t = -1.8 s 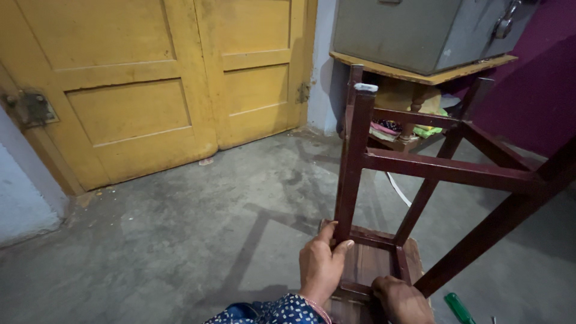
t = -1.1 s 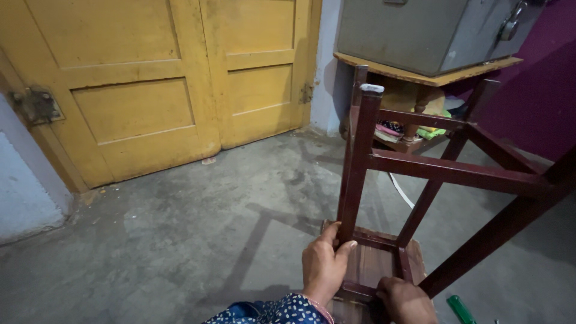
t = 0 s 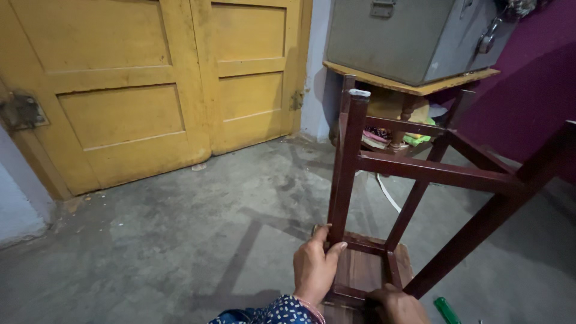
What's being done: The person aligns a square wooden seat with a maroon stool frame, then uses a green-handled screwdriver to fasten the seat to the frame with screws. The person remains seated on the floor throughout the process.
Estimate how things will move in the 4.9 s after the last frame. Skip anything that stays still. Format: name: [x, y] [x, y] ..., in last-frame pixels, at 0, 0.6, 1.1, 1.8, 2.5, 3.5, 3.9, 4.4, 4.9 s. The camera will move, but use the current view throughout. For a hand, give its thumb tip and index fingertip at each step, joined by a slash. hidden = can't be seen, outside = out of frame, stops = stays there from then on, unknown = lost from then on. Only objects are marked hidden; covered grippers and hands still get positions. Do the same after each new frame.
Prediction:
maroon metal stool frame: [419, 171] [417, 147] [417, 152] [418, 184] [417, 193] [415, 197] [415, 203] [411, 204] [412, 206]
left hand: [343, 244]/[332, 227] [345, 220]/[332, 207] [343, 224]/[332, 212] [339, 252]/[330, 235] [338, 254]/[329, 237] [337, 257]/[327, 241] [341, 261]/[329, 247] [339, 262]/[329, 252] [340, 264]/[327, 253]
right hand: [384, 309]/[372, 296] [375, 291]/[373, 278] [381, 288]/[373, 282] [375, 294]/[370, 295] [371, 288]/[365, 288] [370, 295]/[367, 298] [375, 298]/[366, 294] [369, 297]/[368, 300] [369, 300]/[367, 296]

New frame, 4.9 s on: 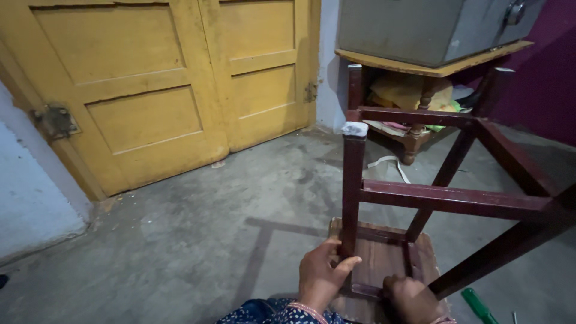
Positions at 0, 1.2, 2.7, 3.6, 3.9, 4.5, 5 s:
maroon metal stool frame: [433, 199] [430, 195] [430, 195] [431, 190] [427, 188] [425, 192] [438, 185]
green-handled screwdriver: [486, 315] [486, 315] [486, 315] [486, 315] [519, 288] [528, 276] outside
left hand: [358, 260]/[344, 249] [358, 255]/[343, 245] [358, 256]/[345, 244] [360, 259]/[345, 248] [359, 258]/[346, 248] [360, 265]/[345, 247] [367, 267]/[341, 249]
right hand: [389, 294]/[388, 290] [386, 293]/[387, 291] [392, 290]/[386, 285] [489, 304]/[492, 290] [493, 310]/[499, 308] [487, 294]/[494, 290] [522, 274]/[543, 273]

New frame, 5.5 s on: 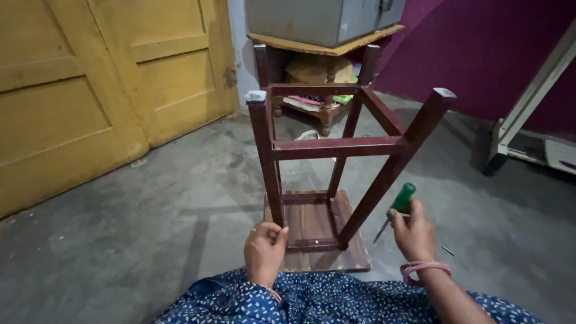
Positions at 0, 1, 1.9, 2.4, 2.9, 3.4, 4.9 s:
green-handled screwdriver: [396, 210] [318, 223] [315, 222] stops
left hand: [285, 228]/[278, 232] [298, 225]/[299, 219] [298, 224]/[300, 217] [298, 223]/[300, 217] [297, 224]/[299, 218] [296, 224]/[299, 217] [312, 224]/[300, 204]
right hand: [392, 211]/[407, 201] [320, 228]/[322, 200] [317, 228]/[311, 205] [318, 225]/[312, 202] [319, 226]/[313, 202] [318, 228]/[311, 203] [314, 230]/[312, 209]

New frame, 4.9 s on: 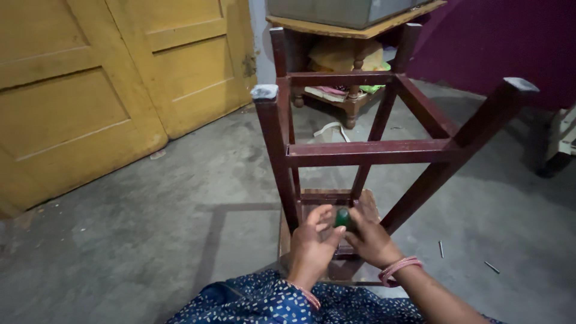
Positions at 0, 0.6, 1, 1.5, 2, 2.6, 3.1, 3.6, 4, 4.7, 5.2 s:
left hand: [343, 228]/[330, 204] [351, 221]/[346, 205] [340, 224]/[334, 190] [346, 226]/[343, 213] [341, 224]/[338, 209] [342, 223]/[338, 212] [342, 224]/[334, 217] [343, 228]/[338, 219] [342, 227]/[337, 227] [339, 233]/[338, 222] [341, 229]/[333, 222]
right hand: [344, 233]/[342, 210] [347, 229]/[347, 201] [355, 223]/[331, 206] [338, 221]/[349, 206] [345, 218]/[334, 206] [343, 221]/[338, 209] [339, 222]/[333, 206] [329, 221]/[344, 209] [341, 221]/[333, 211] [339, 220]/[334, 207] [349, 218]/[332, 215]

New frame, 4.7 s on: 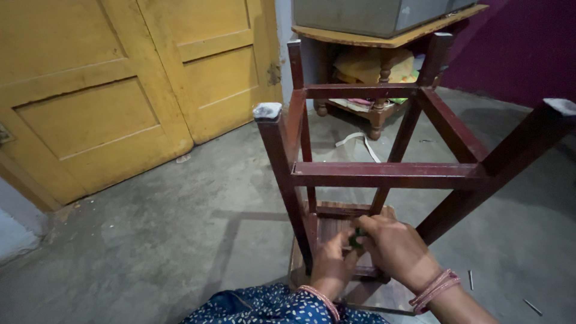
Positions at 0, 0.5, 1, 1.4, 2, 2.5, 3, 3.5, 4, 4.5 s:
maroon metal stool frame: [374, 176] [374, 176] [374, 176] [374, 176] [374, 176] [374, 176] [368, 186] [359, 183] [360, 182] [365, 184]
green-handled screwdriver: [356, 241] [354, 242] [357, 244] [356, 243] [353, 243] [360, 256] [359, 256] [361, 254] [364, 252] [367, 255]
left hand: [361, 252]/[359, 240] [362, 248]/[354, 239] [363, 250]/[353, 239] [363, 249]/[354, 235] [363, 247]/[358, 237] [360, 257]/[349, 248] [332, 243]/[312, 263] [318, 229]/[306, 217] [322, 228]/[308, 215] [325, 228]/[312, 214]
right hand: [361, 239]/[357, 225] [372, 238]/[354, 233] [366, 237]/[356, 234] [364, 238]/[354, 236] [364, 241]/[354, 232] [369, 248]/[360, 241] [357, 259]/[372, 249] [367, 246]/[365, 242] [369, 254]/[378, 245] [369, 256]/[360, 236]

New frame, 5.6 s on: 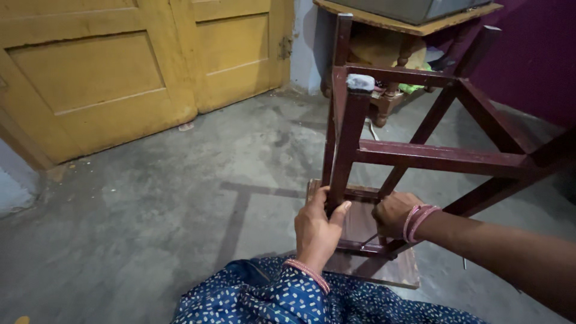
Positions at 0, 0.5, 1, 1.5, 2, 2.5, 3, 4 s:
right hand: [384, 228]/[389, 224] [382, 228]/[390, 227] [382, 232]/[386, 229] [383, 231]/[369, 214] [377, 229]/[376, 227] [378, 232]/[383, 222] [377, 229]/[373, 225] [382, 230]/[378, 229]

